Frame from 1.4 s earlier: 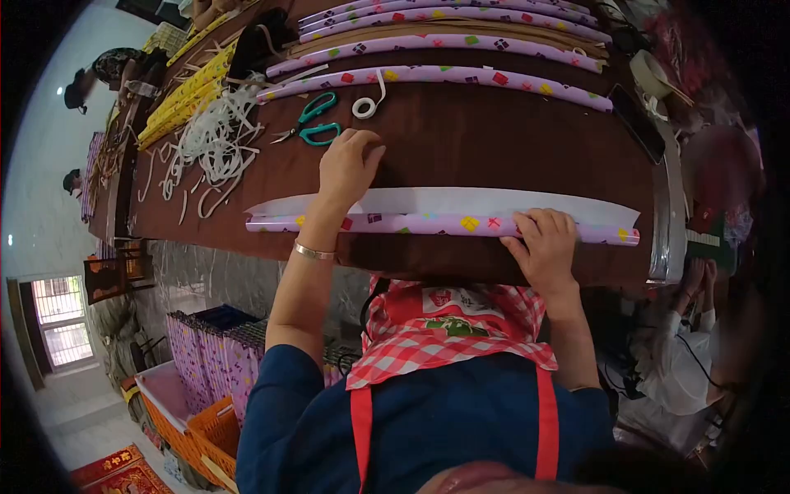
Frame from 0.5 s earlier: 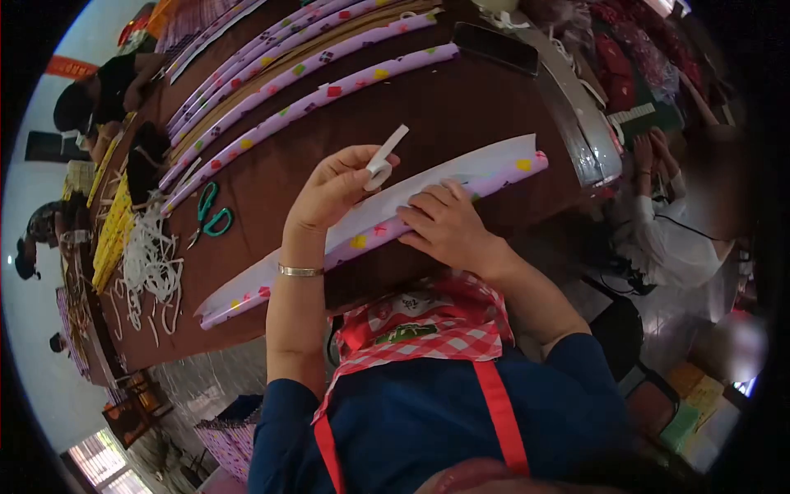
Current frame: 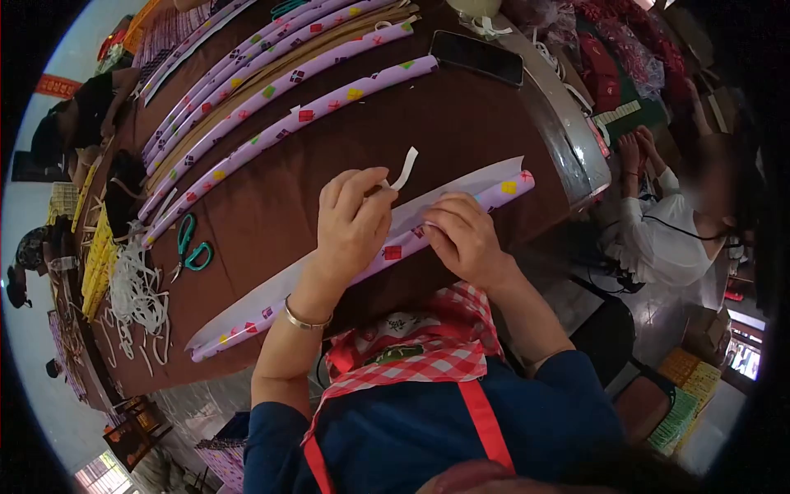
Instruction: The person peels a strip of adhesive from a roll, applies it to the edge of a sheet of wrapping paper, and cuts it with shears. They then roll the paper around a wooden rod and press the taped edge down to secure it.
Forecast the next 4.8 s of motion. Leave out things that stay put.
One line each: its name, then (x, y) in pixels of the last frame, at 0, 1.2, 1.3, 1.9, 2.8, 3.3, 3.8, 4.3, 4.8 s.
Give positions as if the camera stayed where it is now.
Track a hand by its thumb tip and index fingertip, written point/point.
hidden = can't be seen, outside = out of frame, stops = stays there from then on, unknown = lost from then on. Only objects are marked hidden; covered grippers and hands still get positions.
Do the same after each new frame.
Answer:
small white adhesive tape roll: (384, 190) (405, 212) (403, 211) (417, 230) (397, 217) (384, 215) (363, 228) stops
purple gift-print wrapping paper with white backing: (380, 246) (381, 245) (380, 246) (403, 240) (397, 243) (393, 238) stops
left hand: (381, 201)/(391, 192) (402, 233)/(411, 204) (402, 234)/(411, 203) (417, 250)/(423, 223) (413, 220)/(403, 231) (389, 225)/(387, 227) (359, 237)/(356, 238) (372, 233)/(360, 235) (373, 232)/(358, 235)
right hand: (427, 229)/(429, 216) (451, 190)/(449, 182) (449, 191)/(449, 183) (454, 211)/(458, 208) (481, 179)/(485, 178) (502, 165)/(505, 168) (509, 159)/(513, 161) stops

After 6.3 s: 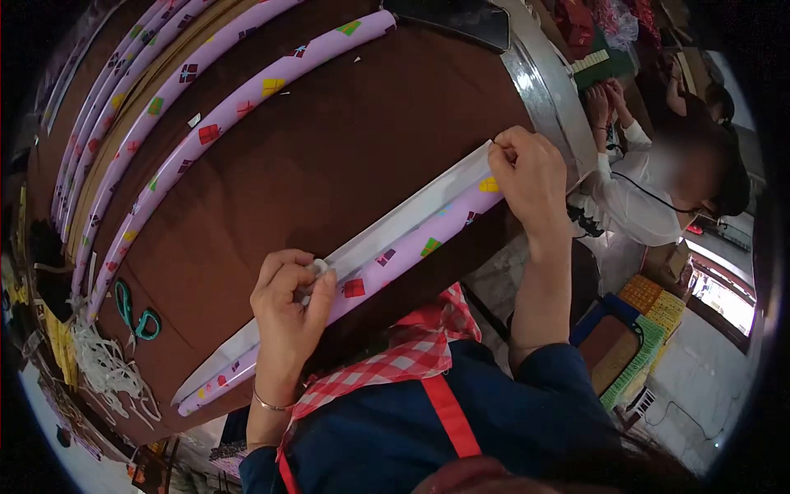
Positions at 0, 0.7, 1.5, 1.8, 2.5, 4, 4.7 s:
small white adhesive tape roll: (317, 270) (315, 267) (289, 303) (272, 307) stops
purple gift-print wrapping paper with white backing: (347, 272) (343, 276) (327, 287) (321, 286) stops
left hand: (328, 275)/(314, 283) (325, 267)/(310, 275) (307, 302)/(286, 308) (287, 300)/(271, 313) (287, 297)/(273, 312) (289, 291)/(277, 310) (286, 294)/(275, 318)
right hand: (498, 146)/(503, 150) (478, 195)/(487, 175) (462, 202)/(467, 168) stops

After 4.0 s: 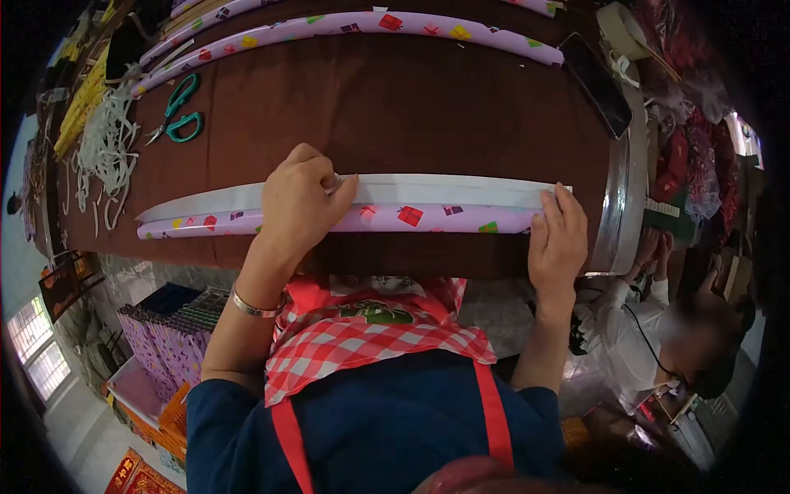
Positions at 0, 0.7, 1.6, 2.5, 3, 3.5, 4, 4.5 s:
small white adhesive tape roll: (333, 183) (330, 180) (410, 159) (246, 167) (235, 169) (245, 169) (236, 180) (236, 177)
purple gift-print wrapping paper with white backing: (367, 207) (369, 206) (377, 194) (344, 194) (344, 198) (359, 201) stops
left hand: (348, 181)/(324, 189) (346, 179)/(320, 191) (435, 136)/(409, 161) (257, 171)/(248, 173) (247, 166)/(237, 168) (260, 163)/(244, 167) (254, 174)/(232, 182) (253, 162)/(231, 179)
right hand: (535, 216)/(545, 194) (531, 217)/(545, 196) (531, 217)/(545, 197) (538, 217)/(546, 198) (540, 219)/(548, 198) (550, 224)/(556, 201) stops

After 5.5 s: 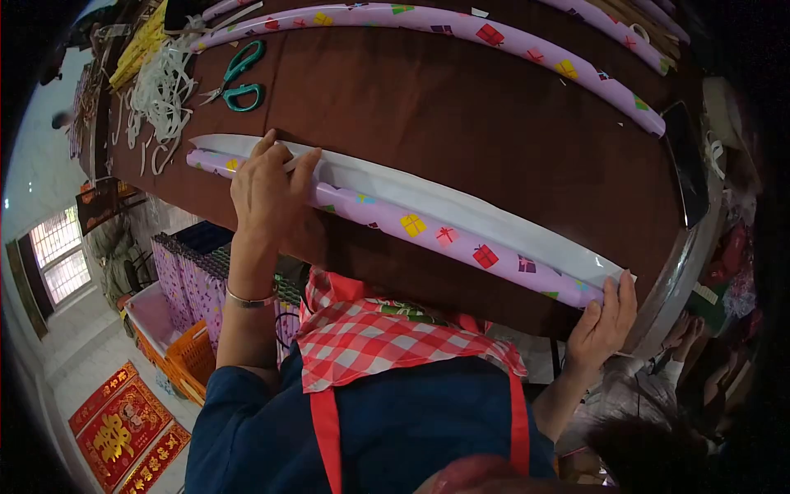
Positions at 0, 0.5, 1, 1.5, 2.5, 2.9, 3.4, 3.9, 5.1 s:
purple gift-print wrapping paper with white backing: (416, 214) (416, 213) (416, 214) (417, 214) (418, 212) (413, 202) (378, 198) (348, 187) (343, 200)
left hand: (313, 155)/(285, 165) (314, 153)/(285, 163) (312, 153)/(286, 164) (314, 151)/(285, 163) (318, 149)/(287, 163) (297, 151)/(284, 150) (297, 158)/(285, 157) (289, 161)/(280, 151) (288, 185)/(290, 179)
right hand: (596, 302)/(610, 278) (597, 301)/(610, 277) (595, 302)/(610, 279) (596, 301)/(611, 277) (597, 302)/(611, 278) (593, 299)/(609, 278) (403, 232)/(419, 197) (334, 209)/(330, 174) (351, 231)/(341, 195)

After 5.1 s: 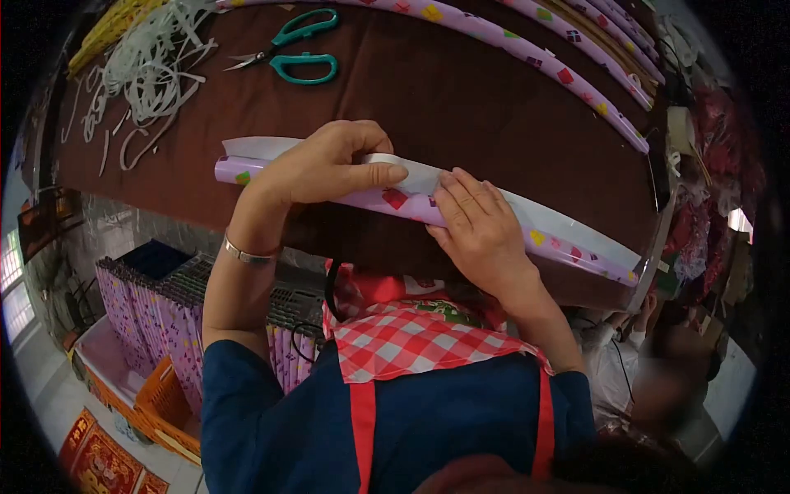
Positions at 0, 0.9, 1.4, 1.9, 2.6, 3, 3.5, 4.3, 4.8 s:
small white adhesive tape roll: (380, 162) (249, 169) (240, 150) (246, 134) (254, 159) (256, 153) (259, 151) stops
left hand: (400, 176)/(380, 171) (273, 165)/(256, 151) (265, 137)/(244, 147) (267, 120)/(241, 141) (278, 144)/(255, 154) (280, 141)/(256, 156) (283, 141)/(252, 156) (285, 139)/(254, 152) (286, 140)/(257, 150)

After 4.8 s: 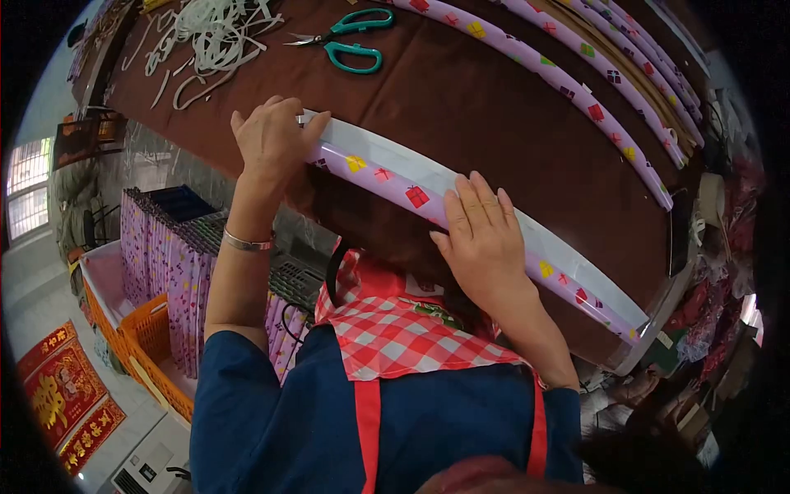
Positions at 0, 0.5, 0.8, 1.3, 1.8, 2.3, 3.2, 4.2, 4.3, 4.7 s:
small white adhesive tape roll: (302, 119) (288, 114) (279, 112) (266, 109) (265, 101) (265, 104) (257, 99) (253, 102) stops
purple gift-print wrapping paper with white backing: (449, 200) (470, 195) (480, 197) (485, 196) (487, 194) (463, 195) (472, 201) (472, 201) (472, 201) (491, 198)
teal-handled shears: (344, 41) (344, 41) (344, 41) (344, 41) (344, 41) (344, 41) (340, 40) (340, 56) (346, 50) (290, 58)
left hand: (324, 117)/(296, 120) (310, 108)/(298, 119) (295, 119)/(295, 120) (273, 111)/(267, 110) (268, 103)/(261, 92) (283, 107)/(259, 102) (252, 97)/(256, 91) (259, 105)/(259, 96) (262, 105)/(260, 96) (261, 110)/(263, 101)
right hand: (441, 236)/(452, 196) (333, 186)/(331, 141) (330, 176)/(323, 134) (331, 176)/(325, 135) (332, 174)/(324, 134) (329, 175)/(324, 136) (376, 74)/(387, 59) (374, 56)/(356, 33) (385, 51)/(362, 29) (325, 41)/(288, 26)

